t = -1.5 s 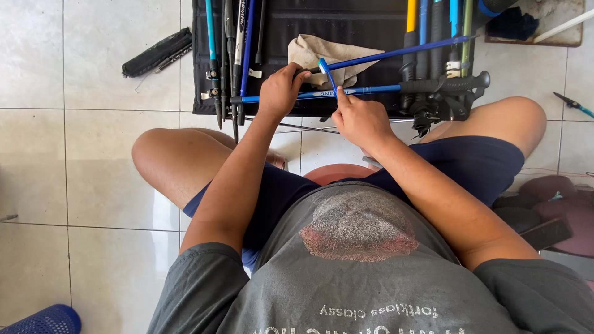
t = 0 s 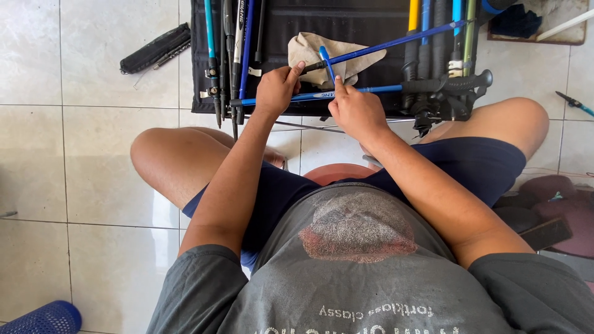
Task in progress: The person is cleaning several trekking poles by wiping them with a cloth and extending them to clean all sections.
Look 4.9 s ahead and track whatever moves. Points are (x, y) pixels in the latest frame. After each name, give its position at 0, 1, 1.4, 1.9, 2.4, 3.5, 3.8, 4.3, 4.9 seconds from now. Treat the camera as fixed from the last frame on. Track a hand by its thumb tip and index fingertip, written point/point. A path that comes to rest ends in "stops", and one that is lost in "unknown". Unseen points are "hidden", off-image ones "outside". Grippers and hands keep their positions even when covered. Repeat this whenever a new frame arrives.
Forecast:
blue toothbrush: (332, 73) (325, 85) (330, 78) (334, 78) (329, 56) (330, 55) (326, 56) (328, 56) (340, 48)
dark blue trekking pole lower section: (385, 45) (388, 47) (387, 48) (388, 40) (391, 44) (470, 37) (404, 50) stops
small black rubber tip cap: hidden hidden hidden hidden hidden (281, 59) (285, 61) (294, 64) (298, 60)
left hand: (304, 61)/(299, 88) (302, 75)/(301, 64) (304, 76)/(302, 64) (299, 62)/(299, 73) (300, 79)/(300, 70) (285, 67)/(283, 52) (284, 68)/(291, 50) (294, 72)/(303, 44) (302, 70)/(296, 56)
right hand: (338, 99)/(336, 78) (334, 110)/(330, 88) (332, 107)/(333, 82) (341, 101)/(339, 92) (338, 49)/(335, 31) (357, 56)/(372, 50) (330, 74)/(336, 67) (335, 57)/(338, 48) (348, 58)/(351, 55)

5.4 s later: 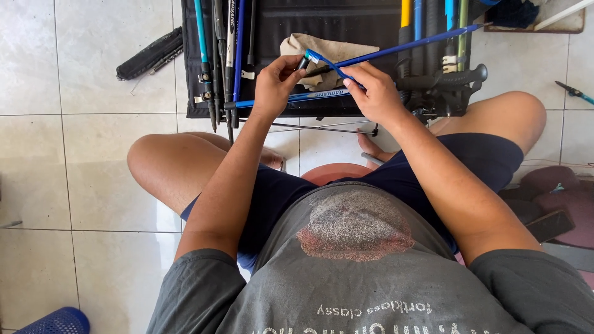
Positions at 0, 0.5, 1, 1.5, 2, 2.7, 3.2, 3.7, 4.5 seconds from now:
blue toothbrush: (335, 69) (331, 69) (327, 68) (330, 70) (319, 79) (324, 77) (323, 77) (331, 69) (345, 64)
small black rubber tip cap: (303, 64) (304, 64) (300, 62) (297, 60) (303, 64) (300, 64) (301, 65) (301, 65) (304, 50)
left hand: (305, 71)/(304, 59) (305, 72)/(304, 59) (303, 69)/(301, 57) (299, 66)/(293, 52) (303, 70)/(297, 55) (295, 65)/(297, 46) (305, 72)/(301, 48) (299, 72)/(303, 53) (291, 51)/(306, 41)
right hand: (347, 80)/(340, 68) (340, 82)/(335, 70) (336, 83)/(331, 71) (340, 86)/(335, 73) (333, 95)/(328, 82) (334, 92)/(329, 79) (334, 92)/(330, 79) (342, 85)/(338, 72) (352, 80)/(350, 70)

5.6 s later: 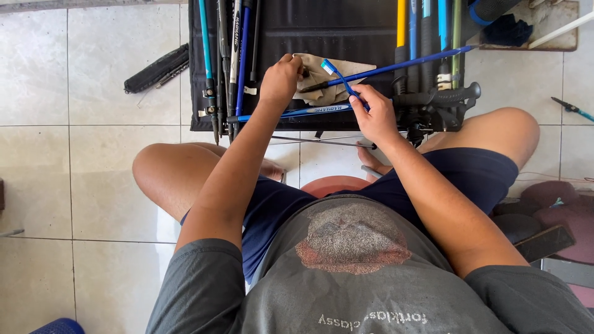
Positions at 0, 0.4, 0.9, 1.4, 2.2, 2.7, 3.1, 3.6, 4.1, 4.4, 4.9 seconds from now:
blue toothbrush: (346, 83) (346, 85) (346, 84) (349, 82) (362, 54) (390, 51) (379, 53) (360, 49) (361, 53) (350, 67) (332, 84)
dark blue trekking pole lower section: (391, 68) (391, 68) (391, 68) (391, 68) (392, 67) (387, 38) (260, 39) (247, 57) (255, 79) (257, 105) (253, 110)
small black rubber tip cap: (303, 71) (306, 66) (275, 63) stops
left hand: (293, 72)/(297, 73) (300, 75)/(300, 67) (273, 68)/(271, 61) (313, 97)/(309, 84) (328, 85)/(329, 77) (338, 79)/(336, 67) (326, 61)/(321, 54) (316, 73)/(312, 94) (308, 86)/(306, 75) (299, 92)/(297, 81) (298, 92)/(296, 83)
right hand: (352, 97)/(351, 88) (352, 98)/(351, 90) (352, 97)/(351, 89) (353, 94)/(354, 88) (364, 68)/(365, 73) (387, 70)/(382, 76) (359, 75)/(359, 71) (351, 70)/(345, 80) (357, 75)/(355, 86) (355, 88)/(352, 77) (342, 109)/(335, 84)

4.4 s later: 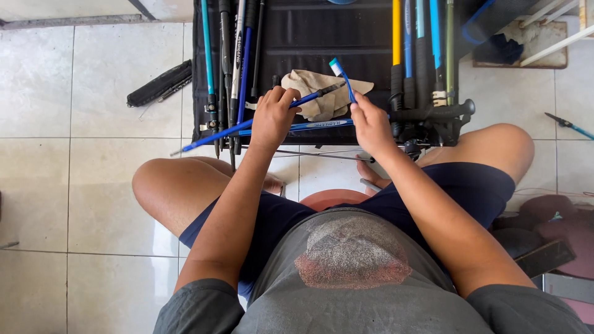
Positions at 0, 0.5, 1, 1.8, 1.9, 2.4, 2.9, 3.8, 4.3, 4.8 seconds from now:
blue toothbrush: (348, 84) (331, 100) (340, 101) (340, 102) (327, 110) (335, 104) (344, 98) (327, 109) (335, 98) (342, 99)
right hand: (354, 104)/(350, 93) (341, 124)/(334, 101) (344, 124)/(342, 100) (344, 124)/(343, 101) (335, 132)/(329, 109) (341, 127)/(338, 102) (348, 122)/(347, 98) (334, 132)/(329, 107) (343, 123)/(342, 101) (347, 122)/(345, 100)

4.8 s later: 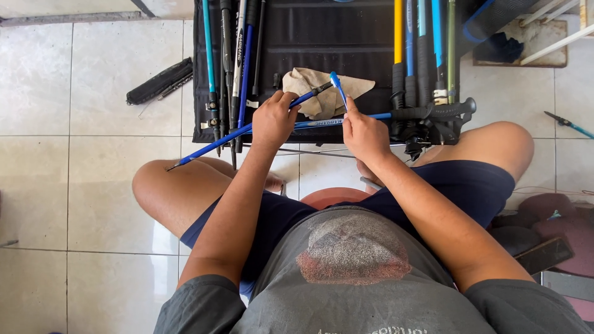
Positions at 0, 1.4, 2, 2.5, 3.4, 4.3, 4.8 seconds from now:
blue toothbrush: (343, 96) (330, 100) (329, 103) (324, 106) (334, 102) (344, 91) (330, 105)
right hand: (348, 119)/(346, 97) (339, 125)/(334, 100) (339, 127)/(333, 101) (335, 129)/(328, 105) (341, 126)/(336, 102) (348, 115)/(347, 92) (339, 129)/(333, 104)

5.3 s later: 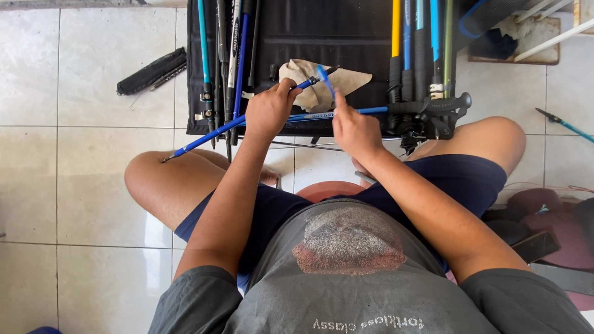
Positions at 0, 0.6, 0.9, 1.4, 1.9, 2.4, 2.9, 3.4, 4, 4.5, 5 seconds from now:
blue toothbrush: (331, 90) (327, 94) (324, 98) (334, 90) (340, 85) (329, 91) (324, 97) (324, 94) (327, 92) (331, 87) (360, 59)
dark blue trekking pole lower section: (250, 115) (250, 112) (248, 115) (248, 115) (248, 114) (248, 113) (249, 112) (249, 113) (249, 112) (254, 112) (241, 102)
left hand: (295, 92)/(291, 89) (296, 91)/(291, 86) (298, 97)/(292, 89) (297, 95)/(290, 91) (295, 93)/(289, 91) (294, 94)/(290, 89) (294, 96)/(290, 89) (295, 89)/(290, 85) (296, 95)/(292, 88) (299, 91)/(293, 89) (287, 84)/(284, 76)
right hand: (336, 115)/(335, 91) (334, 118)/(330, 95) (332, 122)/(328, 100) (339, 114)/(336, 90) (345, 109)/(343, 88) (335, 114)/(332, 91) (333, 120)/(327, 99) (332, 118)/(328, 96) (332, 116)/(330, 95) (337, 110)/(335, 89) (364, 76)/(362, 66)

